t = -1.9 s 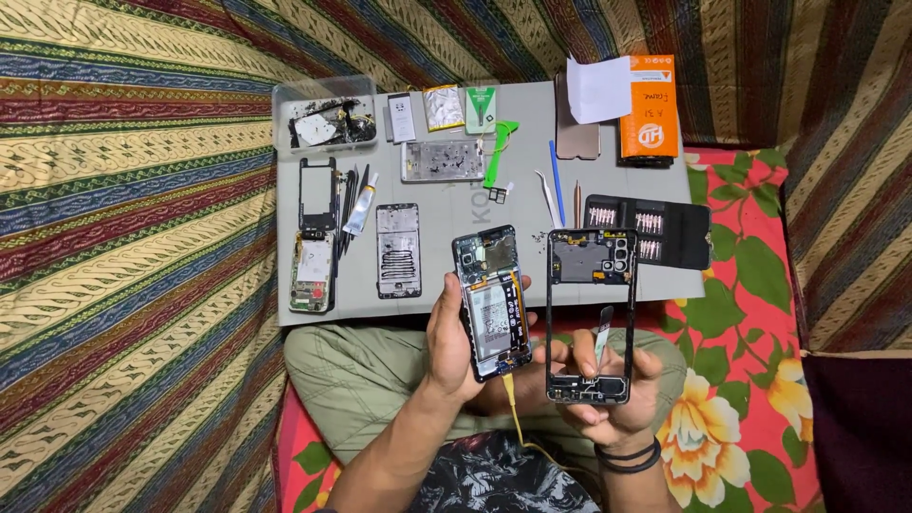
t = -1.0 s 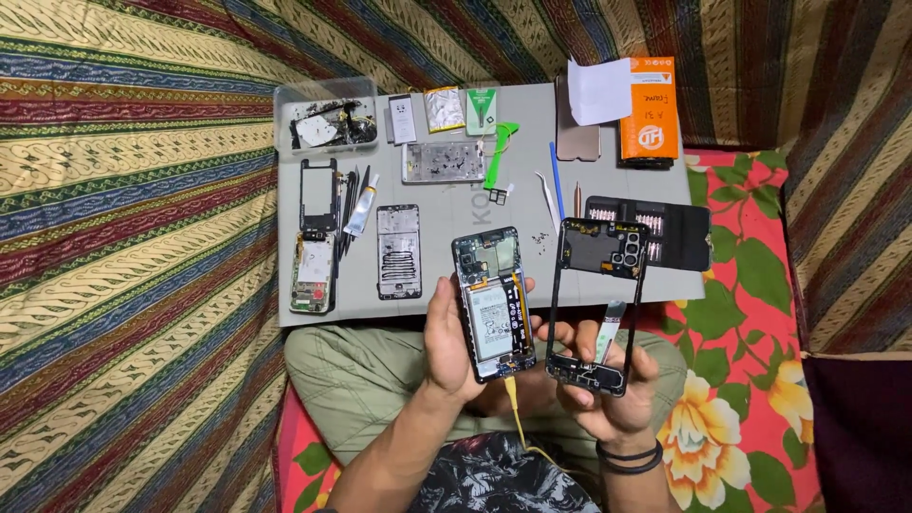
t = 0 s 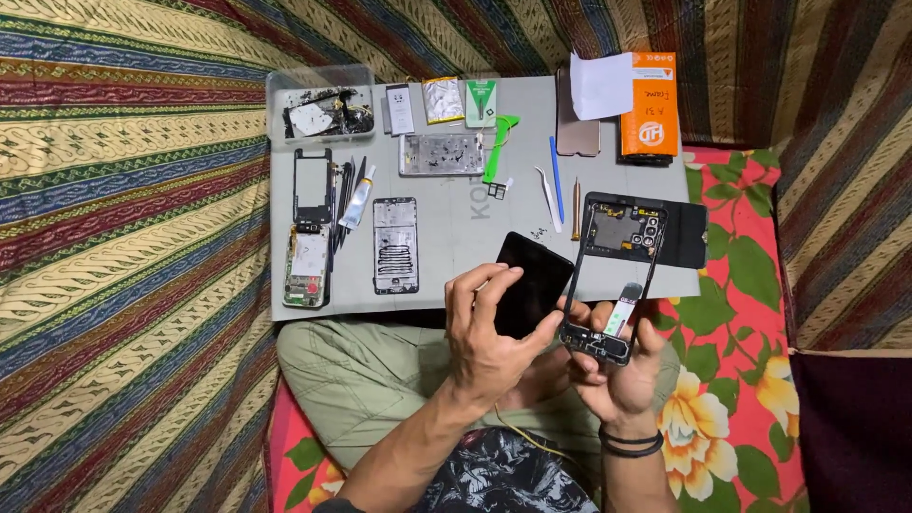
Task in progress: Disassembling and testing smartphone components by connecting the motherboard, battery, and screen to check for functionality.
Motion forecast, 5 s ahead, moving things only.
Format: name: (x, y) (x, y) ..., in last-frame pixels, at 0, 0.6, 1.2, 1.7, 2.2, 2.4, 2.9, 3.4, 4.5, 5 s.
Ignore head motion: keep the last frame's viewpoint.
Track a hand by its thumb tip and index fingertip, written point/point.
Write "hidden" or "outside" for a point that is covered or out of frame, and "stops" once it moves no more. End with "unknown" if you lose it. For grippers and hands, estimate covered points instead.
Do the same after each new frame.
opened smartphone with screen and battery: (522, 295) (513, 291) (492, 294) (499, 297) (507, 299) (504, 299) (491, 289) (485, 273) (495, 262) (478, 249)
black phone midframe: (610, 282) (656, 250) (647, 256) (633, 259) (576, 279) (573, 281) (589, 276) (600, 274) (587, 277) (582, 278)
flat metal pry tool: (623, 311) (674, 280) (665, 284) (650, 285) (599, 301) (593, 301) (608, 295) (617, 297) (604, 301) (599, 305)
yellow charging cable: (513, 429) (523, 436) (523, 430) (520, 435) (522, 437) (521, 437) (523, 423) (514, 399) (504, 386) (500, 385)
left hand: (552, 311)/(519, 269) (561, 306)/(528, 277) (491, 284)/(486, 249) (466, 280)/(488, 261) (462, 283)/(486, 271) (462, 278)/(496, 268) (460, 269)/(482, 259) (465, 259)/(466, 252) (489, 260)/(455, 225) (494, 263)/(454, 226)
right hand: (643, 318)/(600, 326) (645, 277)/(645, 285) (642, 279)/(637, 287) (629, 289)/(624, 298) (610, 302)/(576, 314) (601, 305)/(569, 314) (609, 301)/(582, 309) (617, 301)/(593, 308) (627, 300)/(582, 314) (624, 305)/(579, 322)

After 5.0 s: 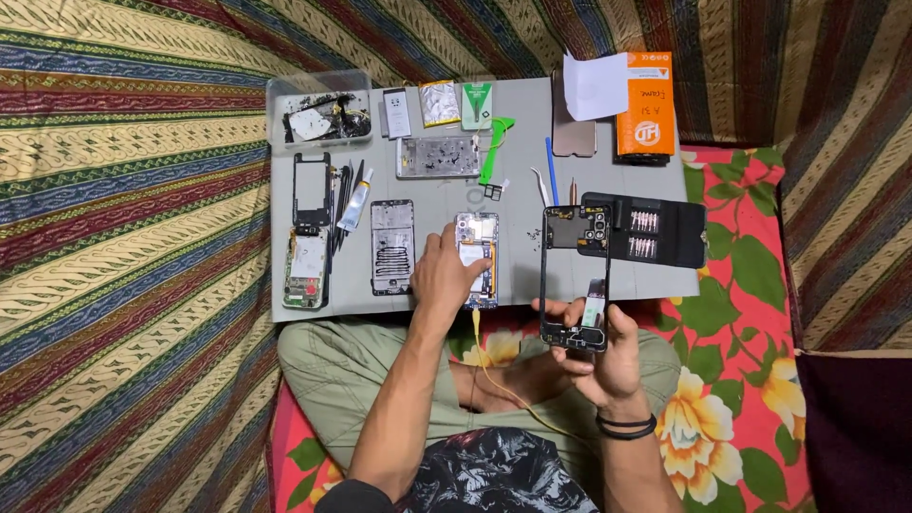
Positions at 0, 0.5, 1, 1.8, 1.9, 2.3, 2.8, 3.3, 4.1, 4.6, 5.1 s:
black phone midframe: (576, 276) (574, 278) (576, 279) (498, 301) (490, 303) (494, 318) (492, 337) (493, 340) (501, 338) (492, 330) (534, 305)
flat metal pry tool: (593, 304) (593, 305) (594, 305) (555, 303) (571, 294) (546, 296) (541, 308) (542, 312) (542, 305) (532, 311) (581, 306)
left hand: (489, 263)/(450, 227) (486, 262)/(448, 231) (485, 261)/(447, 228) (492, 283)/(491, 287) (495, 277)/(482, 302) (500, 302)/(481, 322) (496, 324)/(488, 328) (492, 324)/(492, 335) (496, 321)/(492, 330) (486, 314)/(477, 333) (483, 265)/(473, 243)
right hand: (617, 303)/(574, 320) (616, 303)/(572, 321) (619, 304)/(573, 323) (552, 318)/(524, 321) (551, 312)/(539, 303) (518, 307)/(519, 305) (509, 318)/(516, 330) (513, 323)/(516, 331) (515, 322)/(520, 330) (511, 323)/(510, 321) (556, 311)/(552, 306)

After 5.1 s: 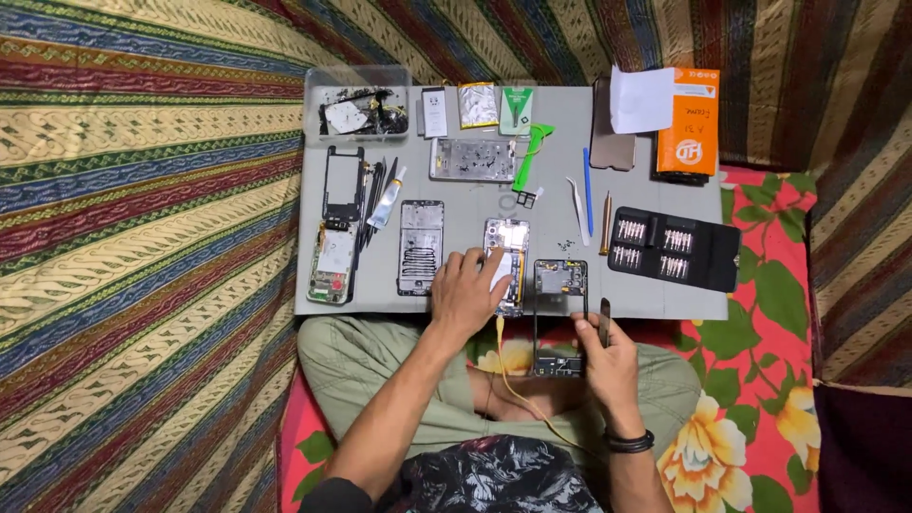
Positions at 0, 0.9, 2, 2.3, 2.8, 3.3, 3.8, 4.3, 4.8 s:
opened smartphone with screen and battery: (507, 266) (507, 266) (507, 266) (507, 266) (506, 263) (510, 265) (554, 288) (601, 308) (607, 320)
black phone midframe: (560, 318) (568, 315) (638, 259) (653, 262) stops
flat metal pry tool: (604, 322) (611, 322) (674, 273) (585, 295) (535, 284) (542, 282) (569, 312) (650, 306) hidden
yellow charging cable: (513, 389) (513, 389) (513, 389) (513, 389) (511, 385) (516, 395) (541, 411) (592, 438) (604, 449)
left hand: (509, 273)/(500, 250) (511, 272)/(501, 252) (507, 271)/(498, 251) (509, 279)/(496, 250) (493, 265)/(473, 239) (507, 280)/(486, 237) (560, 305)/(552, 263) (570, 299)/(559, 253) (581, 320)/(565, 257)
right hand: (579, 325)/(574, 320) (582, 324)/(579, 318) (654, 266)/(673, 263) (573, 303)/(581, 283) (517, 287)/(533, 260) (513, 288)/(540, 253) (538, 315)/(566, 260) (652, 331)/(617, 328) (651, 338)/(641, 356)

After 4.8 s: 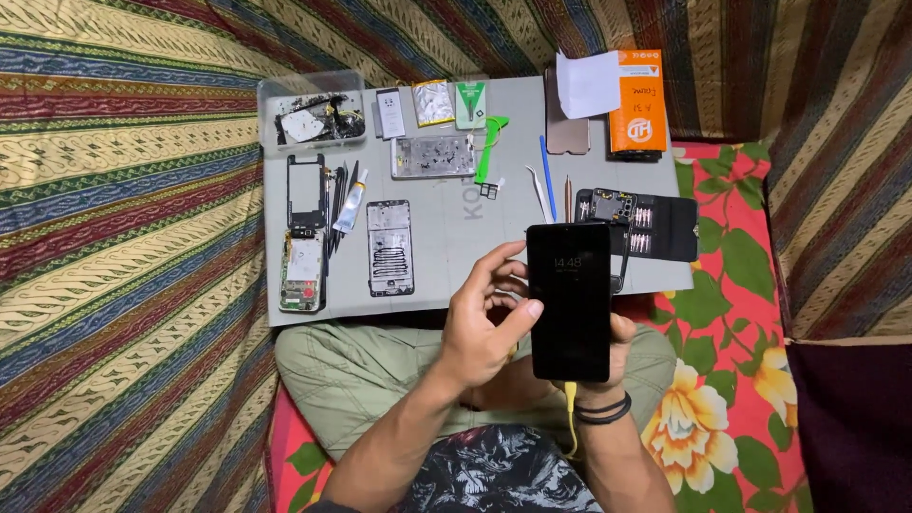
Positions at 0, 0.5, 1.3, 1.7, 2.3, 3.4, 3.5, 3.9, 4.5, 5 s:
opened smartphone with screen and battery: (570, 302) (547, 275) (545, 274) (547, 274) (548, 261) (555, 254) (555, 253) (549, 247) (568, 254) (570, 263)
yellow charging cable: (573, 426) (559, 409) (557, 408) (557, 407) (557, 400) (561, 393) (560, 393) (546, 388) (569, 392) (570, 395)
left hand: (541, 304)/(521, 244) (531, 298)/(500, 220) (529, 294)/(497, 220) (528, 292)/(499, 219) (514, 278)/(488, 218) (512, 280)/(501, 236) (511, 279)/(499, 237) (510, 281)/(501, 235) (532, 318)/(528, 279) (534, 331)/(531, 292)
right hand: (616, 315)/(608, 334) (598, 288)/(586, 311) (596, 288)/(582, 306) (588, 287)/(556, 265) (588, 274)/(552, 261) (595, 268)/(554, 252) (594, 266)/(545, 242) (578, 265)/(556, 221) (617, 268)/(546, 243) (617, 279)/(544, 250)

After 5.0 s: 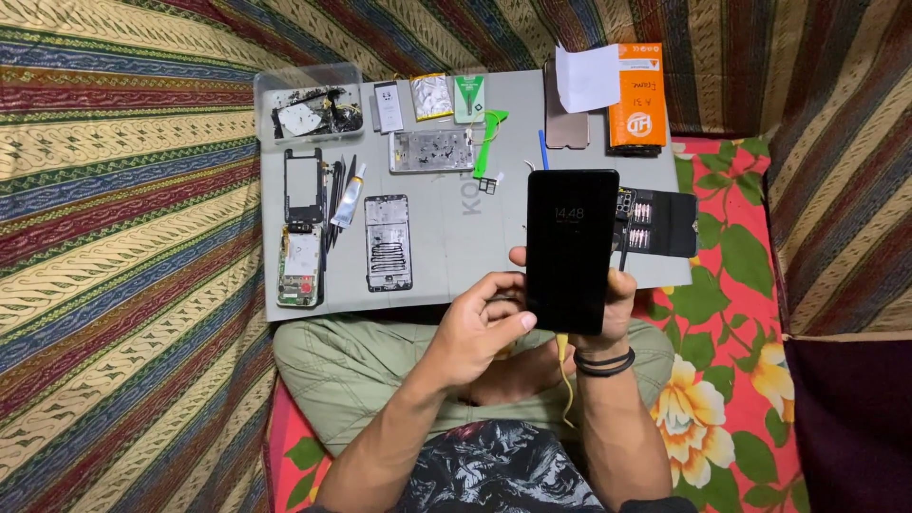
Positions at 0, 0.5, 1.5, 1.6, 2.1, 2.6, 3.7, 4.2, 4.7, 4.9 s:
opened smartphone with screen and battery: (570, 252) (564, 250) (561, 250) (561, 250) (561, 252) (562, 253) (553, 248) (530, 236) stops
yellow charging cable: (569, 385) (568, 384) (565, 385) (565, 385) (565, 388) (563, 389) (563, 383) (551, 371) stops
left hand: (533, 321)/(531, 282) (532, 313)/(531, 284) (532, 312)/(531, 285) (532, 314)/(531, 286) (530, 311)/(529, 285) (528, 310)/(529, 285) (522, 313)/(528, 272) (513, 298)/(512, 256) stops
right hand: (617, 269)/(544, 239) (614, 262)/(539, 240) (608, 265)/(537, 240) (610, 265)/(537, 241) (609, 267)/(537, 242) (612, 270)/(533, 244) (605, 256)/(529, 230) (564, 304)/(562, 277) stops

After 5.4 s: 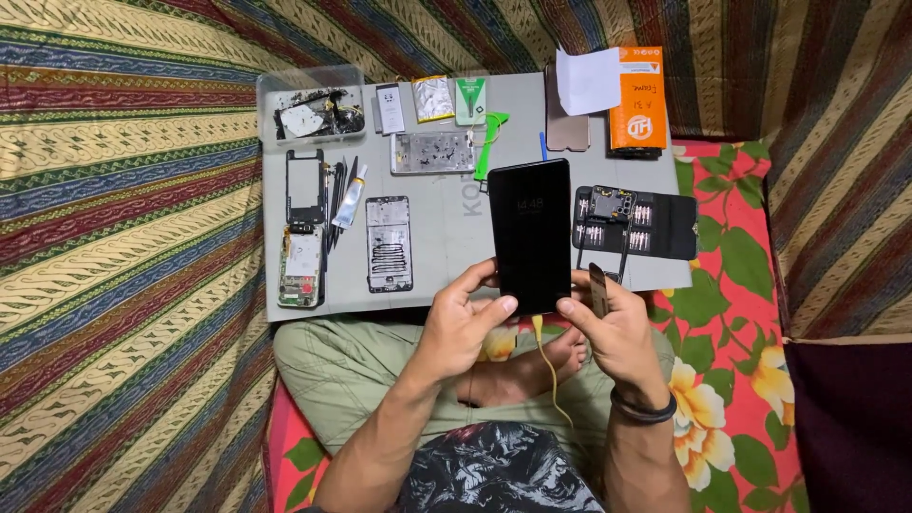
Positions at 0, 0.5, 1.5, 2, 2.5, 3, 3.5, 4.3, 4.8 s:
opened smartphone with screen and battery: (532, 238) (530, 239) (530, 236) (528, 237) (527, 238) (560, 269) (561, 268) (524, 275) (515, 283)
flat metal pry tool: (597, 291) (597, 292) (591, 286) (591, 285) (589, 287) hidden hidden (568, 270) (576, 291)
yellow charging cable: (553, 373) (552, 373) (548, 372) (548, 371) (543, 376) (556, 411) (562, 410) (540, 395) (535, 403)
left hand: (513, 303)/(510, 261) (510, 303)/(506, 260) (512, 299)/(510, 257) (512, 296)/(510, 257) (513, 293)/(509, 256) (538, 324)/(539, 284) (539, 323)/(541, 286) (544, 336)/(539, 272) (526, 353)/(541, 286)
right hand: (565, 305)/(563, 281) (559, 305)/(557, 280) (558, 302)/(558, 278) (557, 302)/(559, 278) (551, 304)/(553, 282) (564, 270)/(562, 249) (555, 266)/(552, 276) (536, 267)/(530, 252) (532, 277)/(531, 268)

